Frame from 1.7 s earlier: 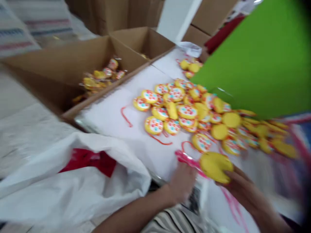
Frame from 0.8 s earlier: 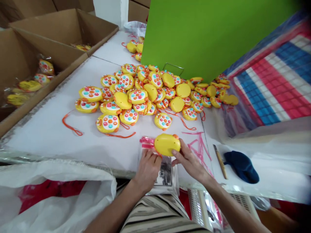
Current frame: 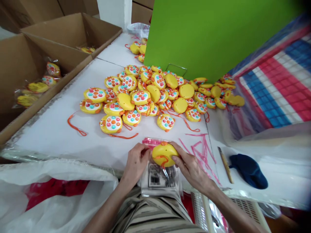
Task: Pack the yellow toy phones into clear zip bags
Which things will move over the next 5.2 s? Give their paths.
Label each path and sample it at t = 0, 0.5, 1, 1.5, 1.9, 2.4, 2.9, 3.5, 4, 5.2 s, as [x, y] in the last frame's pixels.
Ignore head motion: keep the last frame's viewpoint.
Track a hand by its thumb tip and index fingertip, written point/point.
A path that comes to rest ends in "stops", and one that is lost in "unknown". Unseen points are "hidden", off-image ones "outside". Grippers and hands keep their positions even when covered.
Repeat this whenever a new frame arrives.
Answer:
yellow toy phone: [165, 155] [163, 176] [163, 177] [164, 174] [163, 174] [165, 177] [26, 54] hidden hidden hidden
yellow toy phone: [166, 122] [166, 122] [166, 122] [166, 122] [166, 122] [166, 122] [163, 121] [171, 140] [177, 168] [170, 177]
clear zip bag: [161, 172] [161, 171] [162, 172] [162, 170] [162, 171] [161, 174] [31, 56] hidden hidden hidden
clear zip bag: hidden hidden hidden hidden hidden hidden [163, 167] [163, 167] [160, 171] [161, 178]
pink peel-off strip: hidden hidden [157, 151] [201, 164] hidden hidden hidden hidden hidden hidden
left hand: [149, 149]/[151, 151] [152, 150]/[155, 152] [152, 153]/[157, 154] [152, 153]/[152, 154] [151, 154]/[151, 155] [149, 158]/[146, 163] [138, 155]/[139, 148] [160, 160]/[162, 160] [159, 159]/[163, 159] [156, 152]/[159, 155]
right hand: [174, 156]/[169, 143] [161, 154]/[158, 154] [162, 148]/[161, 151] [202, 162]/[204, 167] [172, 154]/[170, 154] [181, 158]/[177, 162] [170, 129]/[160, 116] [177, 146]/[172, 137] [186, 170]/[175, 155] [169, 165]/[166, 166]

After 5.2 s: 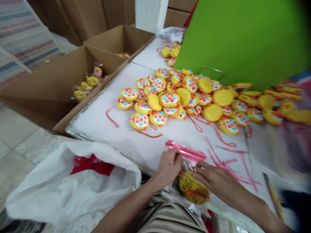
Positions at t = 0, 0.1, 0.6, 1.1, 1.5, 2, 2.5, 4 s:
yellow toy phone: [194, 187] [192, 186] [187, 184] [183, 182] [188, 177] [194, 178] [197, 176] [66, 65]
clear zip bag: [189, 183] [186, 183] [174, 159] [177, 178] [182, 173] [189, 174] [194, 172] [70, 63]
pink peel-off strip: hidden hidden hidden hidden [178, 152] [185, 153] [216, 169] hidden
left hand: [181, 156]/[184, 160] [180, 157]/[184, 160] [181, 161]/[184, 159] [178, 159]/[182, 159] [180, 155]/[184, 157] [178, 157]/[182, 158] [179, 156]/[179, 157] [165, 159]/[169, 157]

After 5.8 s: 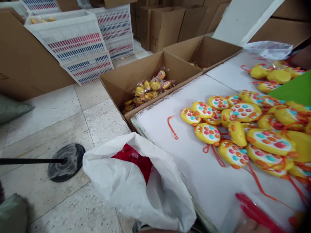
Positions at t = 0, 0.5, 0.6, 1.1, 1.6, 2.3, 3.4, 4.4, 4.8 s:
clear zip bag: [248, 214] [248, 214] [248, 214] [248, 214] [248, 214] [248, 214] [248, 214] [248, 214] outside

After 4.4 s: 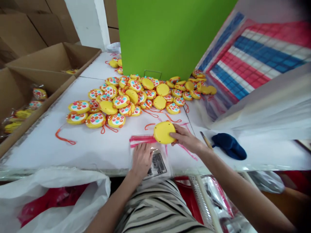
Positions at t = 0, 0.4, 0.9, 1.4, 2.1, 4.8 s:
yellow toy phone: [165, 133] [163, 155] [152, 142] [153, 143] [155, 159] hidden
left hand: [150, 152]/[152, 150] [148, 152]/[152, 152] [151, 153]/[151, 157] [140, 137]/[142, 141] [147, 139]/[150, 141] [169, 135]/[165, 125]
right hand: [168, 135]/[165, 129] [171, 157]/[161, 150] [158, 144]/[154, 134] [159, 139]/[152, 133] [147, 139]/[146, 141] [216, 94]/[208, 88]

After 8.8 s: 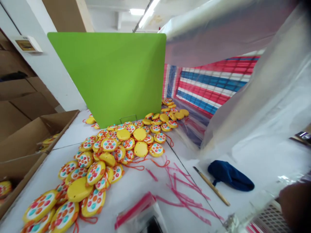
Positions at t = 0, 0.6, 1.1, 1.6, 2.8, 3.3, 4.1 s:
yellow toy phone: [156, 150] [156, 150] [156, 150] [156, 149] [148, 219] [143, 207] outside
clear zip bag: [143, 220] [143, 220] [143, 220] [143, 220] outside outside outside

